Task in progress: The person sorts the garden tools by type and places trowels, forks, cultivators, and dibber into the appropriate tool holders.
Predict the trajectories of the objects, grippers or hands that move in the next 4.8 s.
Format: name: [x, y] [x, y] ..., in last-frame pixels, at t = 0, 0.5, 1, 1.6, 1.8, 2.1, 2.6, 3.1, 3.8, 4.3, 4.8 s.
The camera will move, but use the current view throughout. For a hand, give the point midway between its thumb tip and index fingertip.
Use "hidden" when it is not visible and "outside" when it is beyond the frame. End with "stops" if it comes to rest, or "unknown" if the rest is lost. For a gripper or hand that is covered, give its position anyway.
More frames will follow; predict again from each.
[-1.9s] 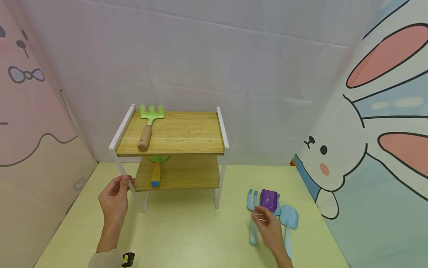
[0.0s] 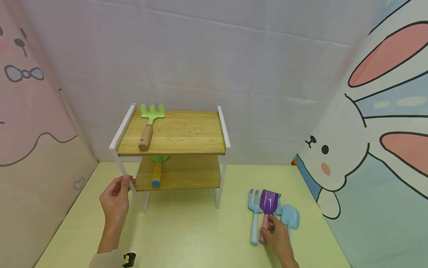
purple toy shovel with pink handle: [267, 213] [266, 215] [264, 216] [261, 216] [261, 215] [260, 214] [257, 212] [252, 212] [239, 212] [225, 211] [214, 205]
right hand: [265, 223] [263, 224] [262, 224] [260, 224] [260, 224] [258, 223] [256, 223] [252, 224] [240, 225] [228, 225] [217, 221]

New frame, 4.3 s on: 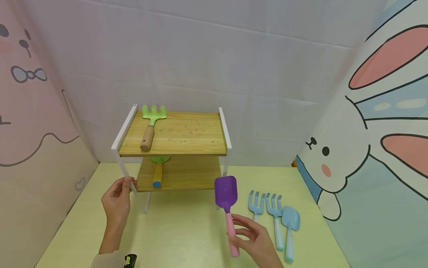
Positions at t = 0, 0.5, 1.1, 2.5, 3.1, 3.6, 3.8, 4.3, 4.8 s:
purple toy shovel with pink handle: [227, 211] [216, 206] [206, 194] [193, 173] [188, 167] [186, 166] stops
right hand: [229, 226] [218, 222] [208, 209] [193, 184] [186, 176] [183, 172] stops

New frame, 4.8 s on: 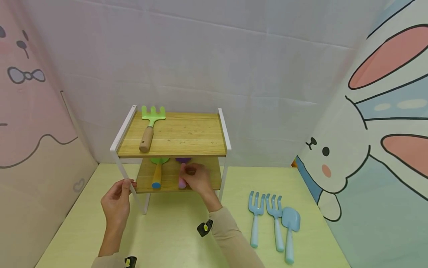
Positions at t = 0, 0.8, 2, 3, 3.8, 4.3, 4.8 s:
right hand: [180, 171] [183, 170] [192, 181] [206, 195] [223, 203] [233, 208] [244, 213]

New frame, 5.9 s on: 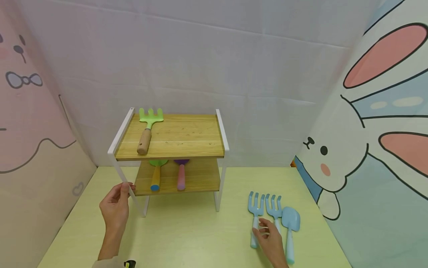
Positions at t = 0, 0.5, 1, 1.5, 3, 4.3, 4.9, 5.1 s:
light blue toy garden fork: [256, 217] [256, 217] [256, 217] [256, 217] [254, 209] [242, 203] [228, 202] [221, 202]
right hand: [254, 224] [255, 228] [254, 229] [254, 228] [251, 222] [242, 220] [229, 218] [222, 217]

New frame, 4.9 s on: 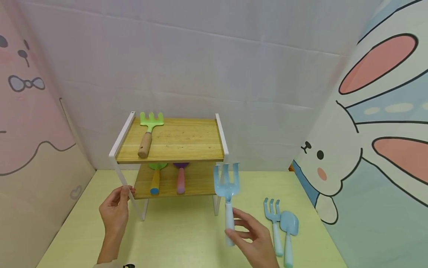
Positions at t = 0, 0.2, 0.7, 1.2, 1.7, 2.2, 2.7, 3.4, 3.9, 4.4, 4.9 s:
light blue toy garden fork: [228, 202] [221, 202] [207, 194] [194, 182] [189, 171] [185, 157] [186, 148] [183, 139] [180, 136] stops
right hand: [228, 220] [221, 219] [208, 213] [197, 202] [190, 192] [186, 176] [184, 163] [180, 150] [176, 145] [175, 142] [174, 141]

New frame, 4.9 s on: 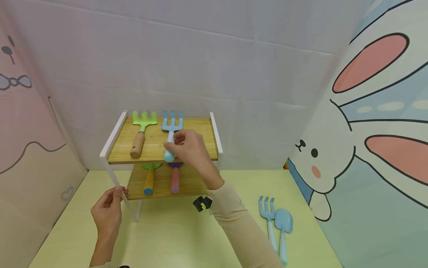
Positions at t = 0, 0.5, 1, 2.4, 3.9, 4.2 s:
right hand: [167, 141] [170, 140] [174, 142] [191, 168] [238, 201] [245, 205]

